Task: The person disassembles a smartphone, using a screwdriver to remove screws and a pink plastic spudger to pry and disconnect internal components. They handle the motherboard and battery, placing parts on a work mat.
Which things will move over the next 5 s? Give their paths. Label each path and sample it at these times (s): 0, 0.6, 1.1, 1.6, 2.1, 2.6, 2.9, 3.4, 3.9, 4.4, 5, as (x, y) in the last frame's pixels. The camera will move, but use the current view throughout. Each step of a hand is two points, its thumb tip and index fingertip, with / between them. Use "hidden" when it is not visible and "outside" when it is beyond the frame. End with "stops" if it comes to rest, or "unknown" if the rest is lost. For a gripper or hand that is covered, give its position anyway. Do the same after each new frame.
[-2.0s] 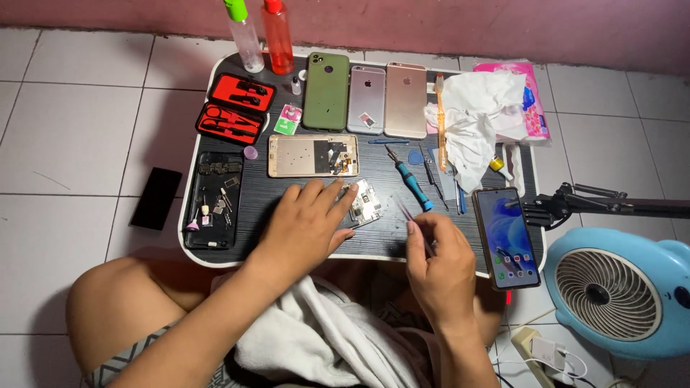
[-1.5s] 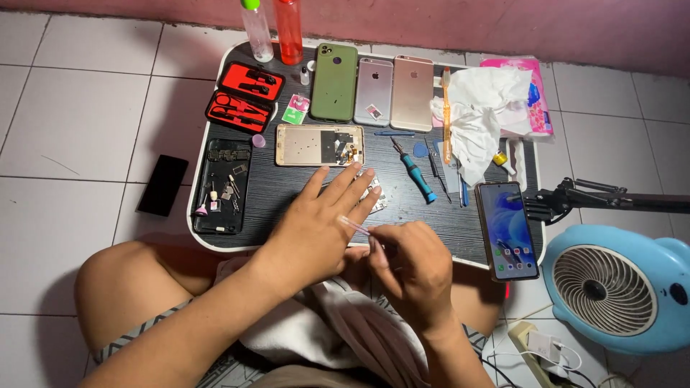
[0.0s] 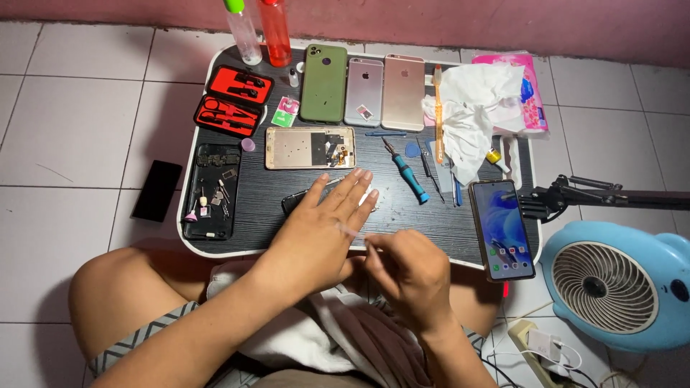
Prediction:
pink tweezers: (359, 236) (365, 233) (418, 219) (406, 208) (402, 208) (407, 211) (408, 210) (404, 209) (408, 207) stops
left hand: (349, 260)/(377, 193) (356, 269)/(380, 200) (343, 238)/(338, 195) (338, 229)/(341, 198) (335, 230)/(351, 219) (334, 233)/(352, 219) (333, 233)/(355, 218) (328, 235)/(356, 209) (330, 233)/(354, 209) stops
right hand: (370, 248)/(369, 242) (375, 245)/(376, 242) (416, 221)/(420, 216) (410, 215)/(411, 213) (406, 212)/(413, 205) (407, 215)/(410, 208) stops

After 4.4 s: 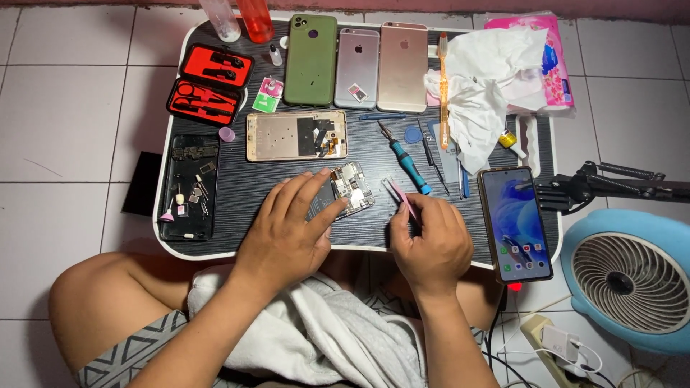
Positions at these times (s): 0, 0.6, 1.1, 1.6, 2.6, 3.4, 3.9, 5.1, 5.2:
opened smartphone with exposed motherboard: (339, 193) (339, 193) (333, 197) (339, 179) (327, 186) (330, 186) (327, 187) (320, 184) (317, 184)
pink tweezers: (404, 200) (406, 200) (402, 203) (410, 222) stops
left hand: (324, 227)/(346, 199) (324, 225)/(347, 197) (324, 230)/(321, 161) (348, 191)/(346, 173) (334, 181)/(336, 168) (336, 179)/(327, 164) (340, 178)/(324, 156) (355, 188)/(329, 152) (351, 184)/(326, 152)
right hand: (406, 205)/(409, 200) (408, 204)/(410, 200) (403, 202)/(411, 193) (361, 193)/(343, 180) (357, 190)/(338, 181) (365, 199)/(350, 198) (358, 202)/(347, 192) (352, 186)/(337, 183) (351, 188)/(335, 185)

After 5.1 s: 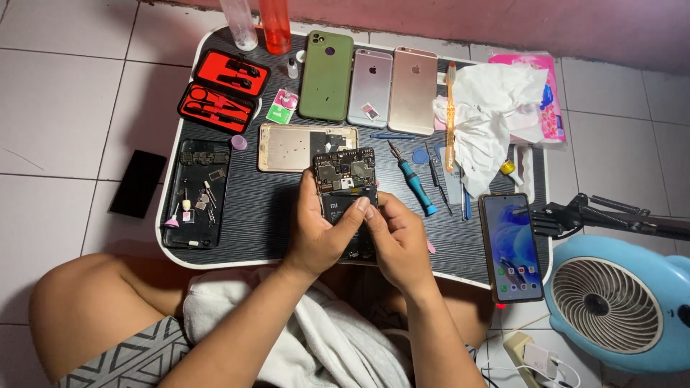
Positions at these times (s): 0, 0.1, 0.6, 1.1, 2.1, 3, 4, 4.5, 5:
left hand: (373, 205)/(348, 168) (370, 201)/(346, 168) (363, 197)/(348, 170) (351, 191)/(350, 170) (357, 189)/(352, 173) (362, 194)/(352, 171) (357, 199)/(349, 171) (352, 200)/(348, 170) (356, 214)/(353, 168)
right hand: (369, 202)/(353, 198) (368, 204)/(351, 200) (386, 199)/(363, 205) (374, 187)/(365, 210) (376, 201)/(354, 209) (371, 206)/(347, 207) (368, 203)/(347, 213) (365, 210)/(347, 212) (369, 203)/(346, 207)

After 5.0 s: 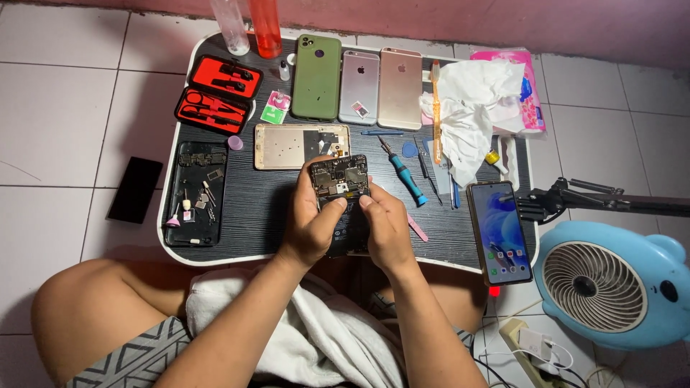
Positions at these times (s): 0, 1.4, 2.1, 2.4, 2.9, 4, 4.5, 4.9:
left hand: (350, 203)/(345, 160) (352, 187)/(336, 162) (356, 199)/(340, 157) (361, 199)/(344, 156) (356, 195)/(342, 157) (353, 186)/(339, 157) (349, 192)/(327, 141) (349, 196)/(321, 138)
right hand: (361, 193)/(340, 198) (360, 189)/(346, 203) (363, 186)/(347, 205) (366, 186)/(354, 210) (367, 187)/(355, 208) (368, 196)/(350, 206) (359, 191)/(363, 191) (384, 184)/(395, 179)

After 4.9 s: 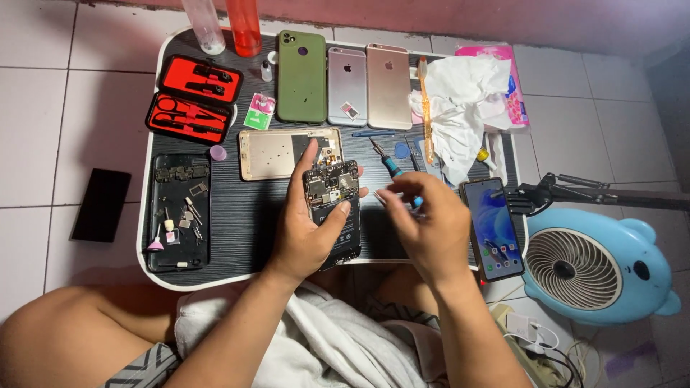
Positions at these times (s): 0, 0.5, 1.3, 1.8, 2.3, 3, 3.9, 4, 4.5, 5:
blue plastic pry tool: (373, 134) (371, 133) (378, 190) (375, 200) (386, 193) (384, 203) (373, 199) (377, 198) (380, 195) (363, 197)
left hand: (347, 206)/(315, 146) (339, 201)/(316, 158) (342, 195)/(315, 158) (350, 196)/(325, 164) stops
right hand: (383, 191)/(395, 185) (400, 139)/(398, 139) (380, 196)/(387, 192) (377, 206)/(381, 200) (389, 194)/(383, 191) (381, 204)/(380, 203) (362, 203)/(358, 202) (374, 198)/(370, 196) (380, 196)/(378, 189) (366, 199)/(363, 202)

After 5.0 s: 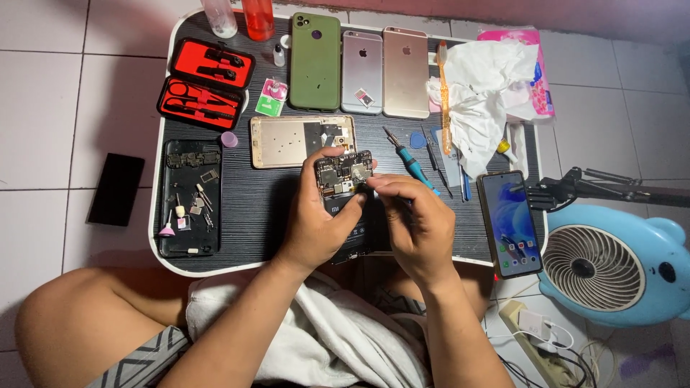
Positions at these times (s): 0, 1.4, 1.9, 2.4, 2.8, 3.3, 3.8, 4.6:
opened smartphone with exposed motherboard: (349, 203) (347, 207) (346, 205) (347, 204) (358, 197) (459, 118) (453, 96) (438, 114)
blue plastic pry tool: (377, 189) (398, 193) (399, 195) (422, 199) (405, 200) (510, 149) (493, 136) (482, 145)
left hand: (361, 198)/(342, 152) (352, 192)/(345, 154) (353, 199)/(343, 154) (354, 202)/(343, 158) (371, 197)/(357, 150) (482, 116)/(484, 50) (474, 96)/(471, 39) (455, 111)/(453, 57)
right hand: (381, 191)/(377, 193) (387, 198)/(384, 198) (387, 199)/(385, 197) (410, 202)/(394, 194) (384, 199)/(384, 185) (472, 128)/(486, 114) (462, 116)/(470, 104) (451, 127)/(461, 115)

